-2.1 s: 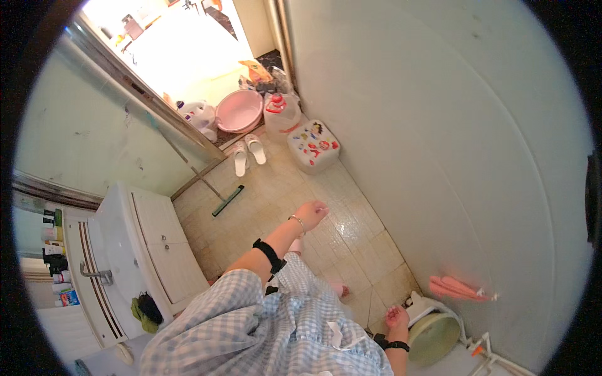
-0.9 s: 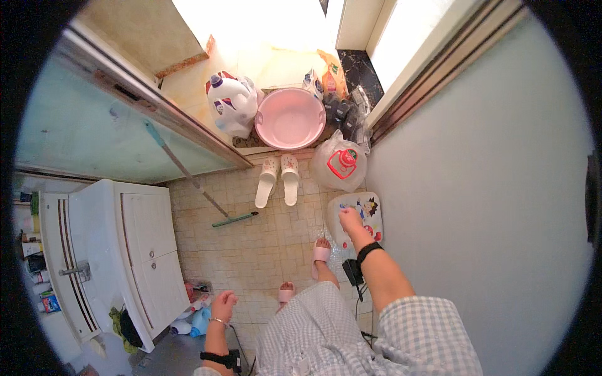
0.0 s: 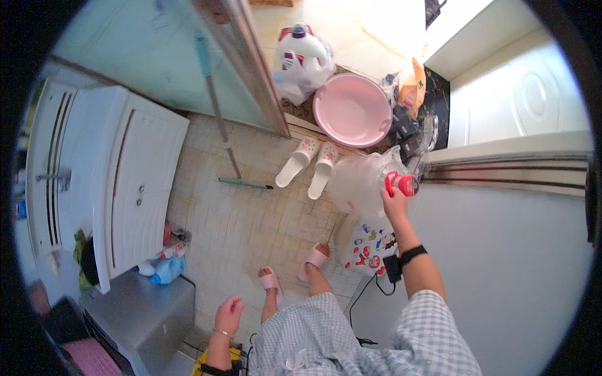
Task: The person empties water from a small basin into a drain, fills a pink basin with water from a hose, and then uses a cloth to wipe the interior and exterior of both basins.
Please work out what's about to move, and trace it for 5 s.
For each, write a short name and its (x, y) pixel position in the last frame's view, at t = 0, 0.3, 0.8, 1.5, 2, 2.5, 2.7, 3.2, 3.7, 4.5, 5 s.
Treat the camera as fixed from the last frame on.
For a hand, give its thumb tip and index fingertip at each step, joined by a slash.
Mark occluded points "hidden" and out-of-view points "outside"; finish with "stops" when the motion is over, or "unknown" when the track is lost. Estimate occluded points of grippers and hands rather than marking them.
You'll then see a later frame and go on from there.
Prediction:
large clear red-capped jug in a plastic bag: (369, 185) (308, 208) (192, 305) (147, 319) (151, 329) (139, 313) (150, 313) (153, 306) (148, 298) (153, 292) (169, 293)
left hand: (241, 304)/(239, 299) (233, 284)/(231, 275) (139, 295)/(143, 293) (123, 356)/(128, 355) (136, 361)/(141, 360) (137, 355)/(124, 350) (137, 338)/(128, 337) (143, 356)/(143, 354) (153, 363)/(130, 355) (154, 365)/(136, 358) (183, 347)/(149, 334)
right hand: (382, 189)/(386, 193) (316, 256)/(331, 260) (179, 366)/(187, 358) (156, 336)/(165, 322) (152, 361)/(152, 339) (168, 371)/(141, 351) (175, 374)/(147, 355) (176, 350)/(165, 333) (152, 333)/(148, 320) (152, 318)/(153, 308) (154, 331)/(154, 319)

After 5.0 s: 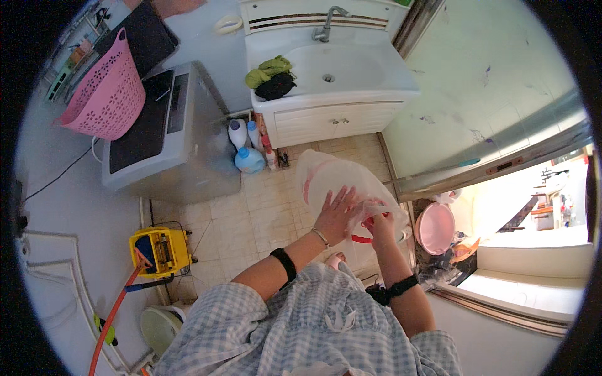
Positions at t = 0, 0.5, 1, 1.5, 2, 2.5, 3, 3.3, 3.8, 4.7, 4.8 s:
large clear red-capped jug in a plastic bag: (351, 195) (349, 205) (349, 222) (333, 220) (318, 213) (301, 203) (334, 209) (344, 218) (376, 232) (450, 264) (446, 264)
left hand: (353, 230)/(361, 199) (356, 243)/(364, 214) (351, 235)/(353, 222) (348, 220)/(341, 194) (338, 212)/(342, 201) (320, 207)/(320, 203) (328, 216)/(327, 215) (344, 214)/(343, 210) (386, 247)/(384, 245) (436, 253)/(437, 249) (429, 244)/(428, 242)
right hand: (372, 204)/(374, 200) (370, 206)/(368, 205) (367, 206)/(361, 204) (353, 203)/(348, 205) (354, 207)/(350, 202) (351, 232)/(368, 194) (351, 224)/(364, 201) (365, 220)/(363, 223) (368, 252)/(390, 241) (437, 273)/(447, 272) (435, 273)/(444, 274)

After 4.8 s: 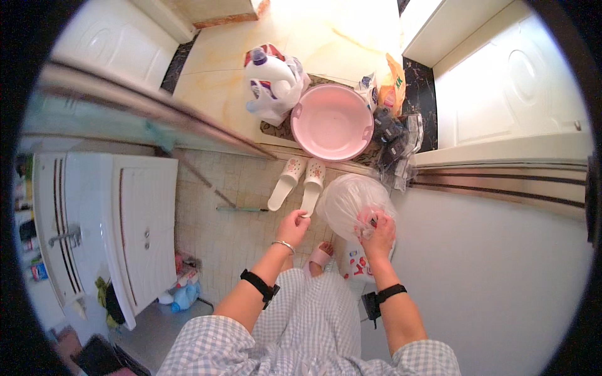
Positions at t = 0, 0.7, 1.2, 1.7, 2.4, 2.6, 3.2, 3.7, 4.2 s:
large clear red-capped jug in a plastic bag: (357, 209) (373, 191) (399, 205) (399, 205) (399, 205) (399, 205) (399, 205) hidden hidden
pink plastic basin: (332, 122) (334, 127) (336, 133) (360, 161) (352, 354) outside outside outside (327, 373)
left hand: (308, 219)/(307, 214) (313, 156)/(310, 159) (313, 158)/(310, 158) (297, 186)/(296, 181) (305, 311)/(323, 299) (321, 348)/(335, 339) outside outside outside
right hand: (362, 228)/(376, 214) (382, 221)/(396, 209) (377, 226)/(405, 215) (371, 280)/(393, 274) outside outside outside outside outside

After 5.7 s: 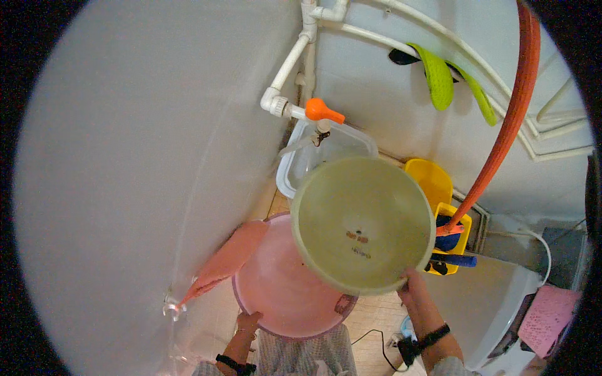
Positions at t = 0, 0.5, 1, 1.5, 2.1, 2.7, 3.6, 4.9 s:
pink plastic basin: (292, 280) (299, 244) (317, 202) (314, 269) (315, 264) (309, 272) (318, 272) (310, 280)
green plastic basin: (363, 226) (381, 285) (384, 280) (388, 232) (398, 208) (385, 213) (396, 158) (394, 339)
left hand: (261, 313)/(258, 312) (282, 295)/(281, 296) (296, 268)/(292, 269) (280, 305)/(276, 302) (280, 304)/(275, 305) (275, 310)/(269, 310) (281, 309)/(276, 310) (285, 307)/(281, 305)
right hand: (402, 273)/(402, 263) (423, 339)/(418, 331) (426, 335)/(422, 325) (436, 256)/(437, 253) (441, 215)/(445, 213) (436, 220)/(439, 217) (422, 135)/(424, 135) (415, 370)/(430, 356)

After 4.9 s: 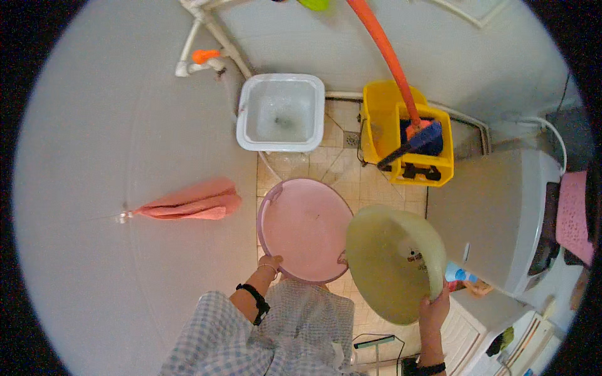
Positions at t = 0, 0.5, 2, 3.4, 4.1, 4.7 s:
pink plastic basin: (307, 230) (342, 222) (317, 216) (283, 95) stops
green plastic basin: (395, 264) (405, 261) (400, 245) stops
translucent water hose: (265, 162) (265, 162) (265, 162) (309, 197) (277, 227) (289, 210)
left hand: (280, 258)/(278, 259) (307, 240)/(303, 238) (271, 250)/(268, 250) (313, 201)/(311, 198) (325, 227)/(321, 224) (254, 179)/(253, 173)
right hand: (431, 299)/(444, 277) (408, 300)/(407, 298) (359, 253)/(362, 249) (360, 201)/(356, 202) (347, 209)/(345, 214) (356, 202)/(355, 196)

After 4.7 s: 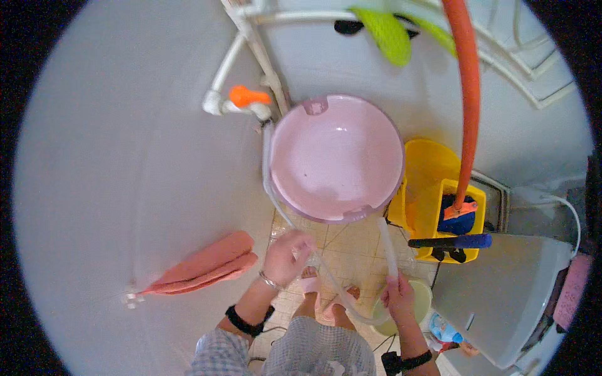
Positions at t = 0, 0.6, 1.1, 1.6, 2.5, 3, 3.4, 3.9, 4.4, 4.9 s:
pink plastic basin: (337, 158) (337, 158) (337, 158) (337, 158) (337, 158) (337, 158) (337, 158) (337, 158) (337, 158) (346, 176)
translucent water hose: (325, 270) (315, 251) (318, 247) (337, 242) (341, 244) (362, 255) (356, 257) (370, 262) (366, 266) (388, 190)
orange tap handle: (246, 96) (270, 99) (253, 95) (246, 97) (251, 113) (252, 115) (256, 112) (252, 116) (249, 134) (249, 134)
left hand: (311, 249)/(309, 242) (271, 98)/(264, 98) (255, 89)/(248, 101) (253, 84)/(244, 100) (256, 90)/(249, 106) (257, 88)/(251, 104) (259, 85)/(252, 102) (256, 86)/(250, 100) (253, 170)/(252, 172) (294, 203)/(284, 209)
right hand: (390, 278)/(389, 271) (364, 236)/(365, 213) (346, 214)/(346, 198) (382, 177)/(383, 167) (337, 192)/(339, 179) (399, 184)/(398, 171) (362, 215)/(356, 205) (399, 198)/(403, 187) (402, 201)/(400, 198) (393, 189)/(389, 185)

